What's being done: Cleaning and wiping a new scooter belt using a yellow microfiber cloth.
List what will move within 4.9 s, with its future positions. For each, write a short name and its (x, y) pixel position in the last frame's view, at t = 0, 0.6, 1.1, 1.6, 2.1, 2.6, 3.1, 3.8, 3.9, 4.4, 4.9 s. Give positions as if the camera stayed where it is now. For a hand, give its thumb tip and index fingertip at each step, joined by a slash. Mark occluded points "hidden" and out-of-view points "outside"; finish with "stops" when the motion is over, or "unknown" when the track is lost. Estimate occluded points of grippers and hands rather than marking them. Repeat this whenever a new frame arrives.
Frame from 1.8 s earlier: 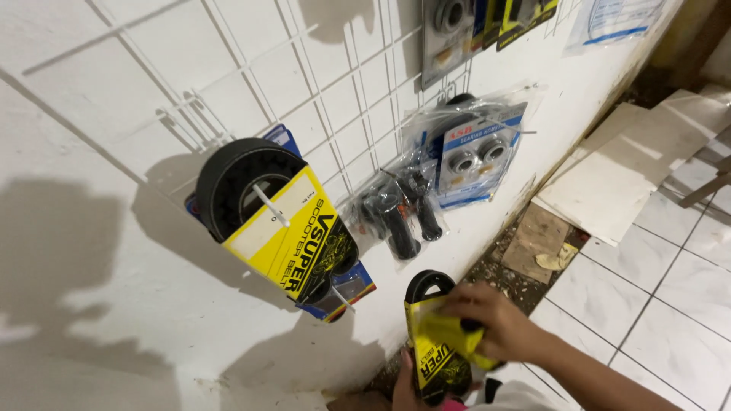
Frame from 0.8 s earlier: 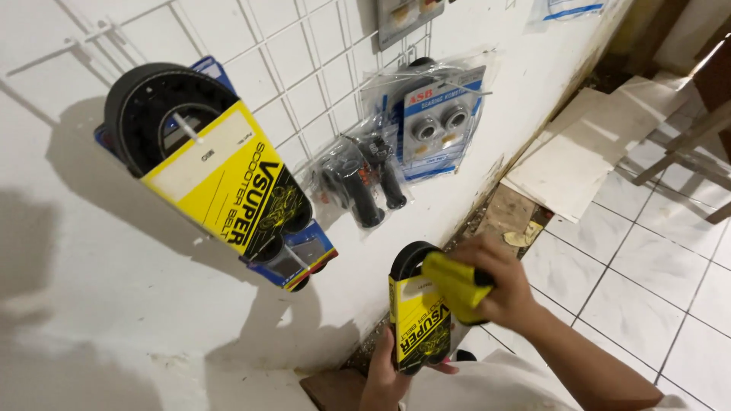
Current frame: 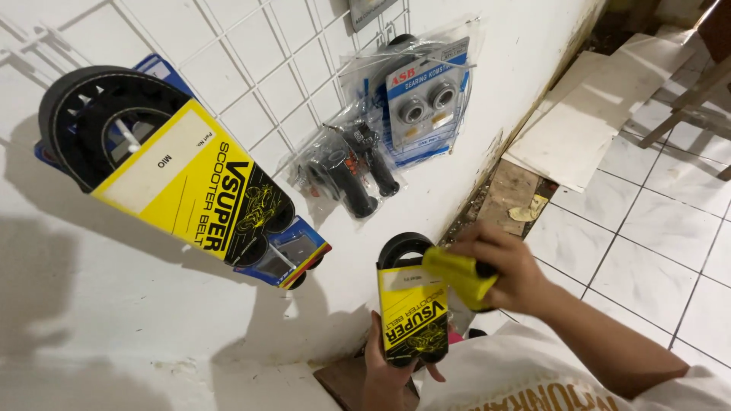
black scooter belt in yellow sleeve: (412, 301) (403, 295) (396, 292) (389, 288) (395, 292) (409, 293) (417, 293) (429, 303) (425, 304) (416, 297) (413, 282)
yellow microfiber cloth: (460, 276) (447, 337) (449, 343) (443, 345) (442, 351) (436, 354) (433, 358) (452, 272) (441, 289) (433, 296) (424, 331)
left hand: (371, 316)/(407, 303) (365, 312)/(410, 298) (360, 310)/(401, 294) (354, 305)/(402, 290) (357, 311)/(403, 298) (370, 311)/(409, 297) (380, 308)/(416, 296) (402, 315)/(427, 308) (399, 311)/(425, 302) (388, 306)/(417, 302) (380, 303)/(411, 295)
right hand: (462, 277)/(450, 245) (445, 335)/(429, 311) (457, 342)/(431, 323) (457, 348)/(428, 329) (456, 351)/(428, 332) (449, 354)/(423, 339) (442, 356)/(422, 344) (444, 276)/(440, 243) (441, 297)/(429, 258) (434, 296)/(417, 267) (428, 329)/(412, 303)

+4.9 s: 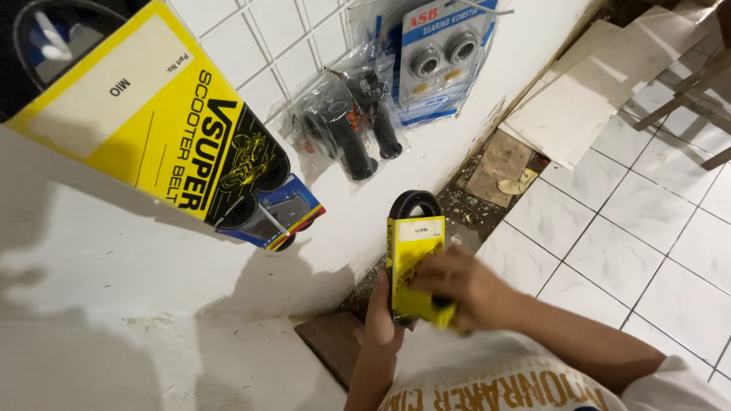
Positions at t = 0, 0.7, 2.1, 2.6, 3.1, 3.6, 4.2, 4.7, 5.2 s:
black scooter belt in yellow sleeve: (415, 253) (417, 252) (415, 278) (412, 256) (418, 272) (418, 279) (417, 279) (418, 283) (406, 283)
yellow microfiber cloth: (425, 306) (430, 298) (440, 272) (429, 302) (456, 251) (445, 264) (449, 250) (450, 260) (431, 281)
left hand: (378, 273)/(411, 267) (385, 279)/(410, 261) (394, 284)/(411, 268) (395, 288)/(410, 275) (404, 295)/(412, 276) (400, 294)/(411, 271) stops
right hand: (428, 303)/(415, 276) (434, 314)/(414, 293) (440, 273)/(433, 239) (432, 310)/(414, 285) (445, 265)/(440, 230) (438, 258)/(431, 228) (436, 265)/(434, 229) (438, 251)/(437, 223) (428, 281)/(422, 251)

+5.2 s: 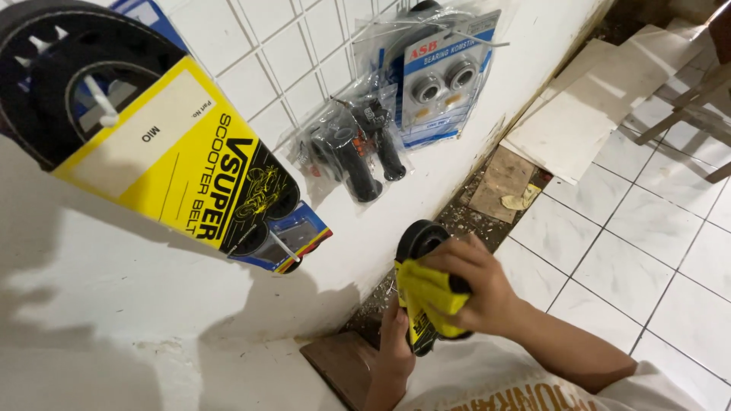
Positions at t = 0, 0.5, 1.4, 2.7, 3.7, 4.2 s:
black scooter belt in yellow sleeve: (410, 297) (418, 297) (418, 296) (426, 295) (420, 297) (411, 295)
yellow microfiber cloth: (434, 296) (442, 274) (450, 267) (466, 271) (472, 266) (453, 289)
left hand: (399, 310)/(410, 286) (393, 313)/(418, 292) (386, 310)/(415, 294) (398, 313)/(422, 297) (386, 315)/(412, 287) (395, 310)/(413, 289)
right hand: (432, 296)/(425, 266) (432, 288)/(427, 252) (436, 270)/(431, 245) (453, 290)/(452, 250) (464, 257)/(464, 226) (448, 281)/(443, 252)

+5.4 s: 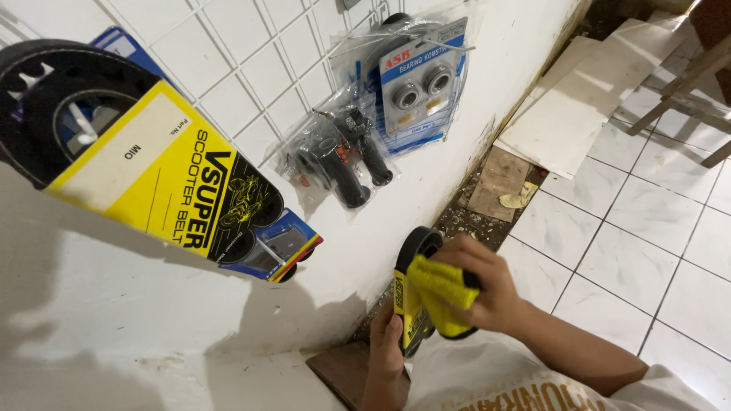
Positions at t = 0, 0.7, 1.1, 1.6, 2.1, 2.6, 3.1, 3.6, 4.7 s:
yellow microfiber cloth: (443, 293) (456, 281) (440, 302) (455, 283) (427, 305) (454, 284) (427, 301) (446, 272) (439, 273)
left hand: (395, 317)/(407, 298) (370, 317)/(396, 293) (397, 316)/(409, 296) (375, 316)/(397, 287) (389, 314)/(401, 292) (367, 318)/(395, 297) (390, 316)/(404, 299) (369, 318)/(396, 291) (391, 318)/(401, 297)
right hand: (441, 285)/(433, 257) (450, 274)/(442, 244) (433, 297)/(426, 270) (450, 272)/(444, 244) (420, 310)/(409, 280) (447, 276)/(442, 250) (419, 298)/(411, 264) (440, 263)/(435, 236) (424, 278)/(419, 255)

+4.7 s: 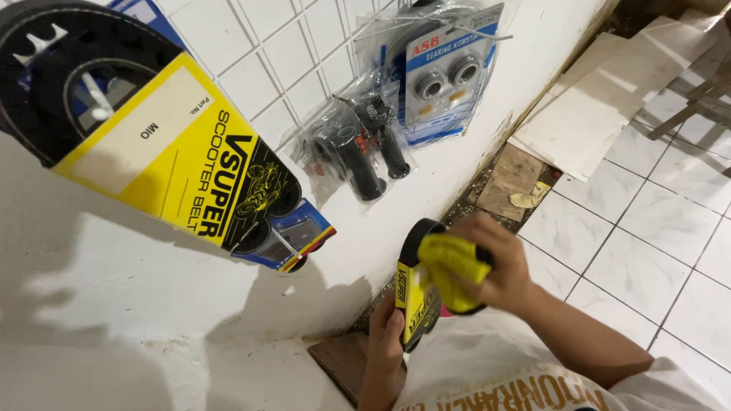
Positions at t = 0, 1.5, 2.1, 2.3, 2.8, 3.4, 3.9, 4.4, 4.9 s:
black scooter belt in yellow sleeve: (416, 288) (409, 290) (412, 289) (413, 286) (414, 274) (448, 310) (430, 297) (404, 279) (433, 294)
yellow microfiber cloth: (453, 269) (503, 228) (503, 228) (503, 243) (449, 308) (478, 262) (487, 264) (461, 285) (483, 258)
left hand: (397, 311)/(408, 290) (362, 306)/(423, 273) (404, 315)/(425, 277) (426, 321)/(409, 281) (424, 312)/(394, 263) (449, 335)/(443, 290) (427, 326)/(423, 279) (418, 313)/(390, 264) (430, 330)/(422, 280)
right hand: (437, 273)/(434, 249) (508, 197)/(494, 193) (513, 198)/(485, 203) (504, 214)/(491, 207) (448, 318)/(443, 289) (464, 256)/(454, 244) (476, 263)/(467, 241) (461, 289)/(458, 260) (476, 247)/(468, 225)

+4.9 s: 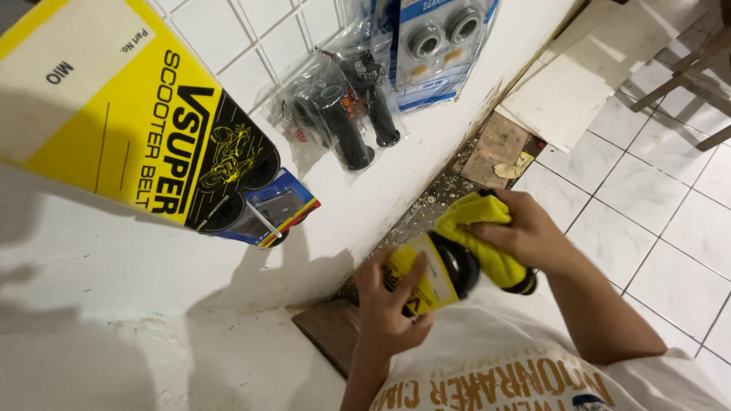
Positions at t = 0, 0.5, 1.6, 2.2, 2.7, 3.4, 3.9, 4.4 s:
black scooter belt in yellow sleeve: (428, 273) (410, 267) (417, 263) (431, 269) (414, 263) (405, 258) (386, 249) (398, 256)
yellow microfiber cloth: (482, 236) (482, 248) (463, 246) (467, 248) (472, 248) (462, 247) (464, 254) (458, 261)
left hand: (424, 309)/(418, 259) (415, 298)/(402, 249) (417, 298)/(421, 251) (428, 305)/(441, 262) (415, 296)/(422, 253) (405, 288)/(411, 249) (398, 284)/(390, 242) (404, 287)/(404, 249)
right hand: (476, 225)/(467, 201) (473, 245)/(459, 225) (462, 252)/(448, 229) (473, 257)/(454, 229) (472, 258)/(454, 227) (466, 255)/(449, 229) (456, 259)/(447, 243) (466, 255)/(452, 223)

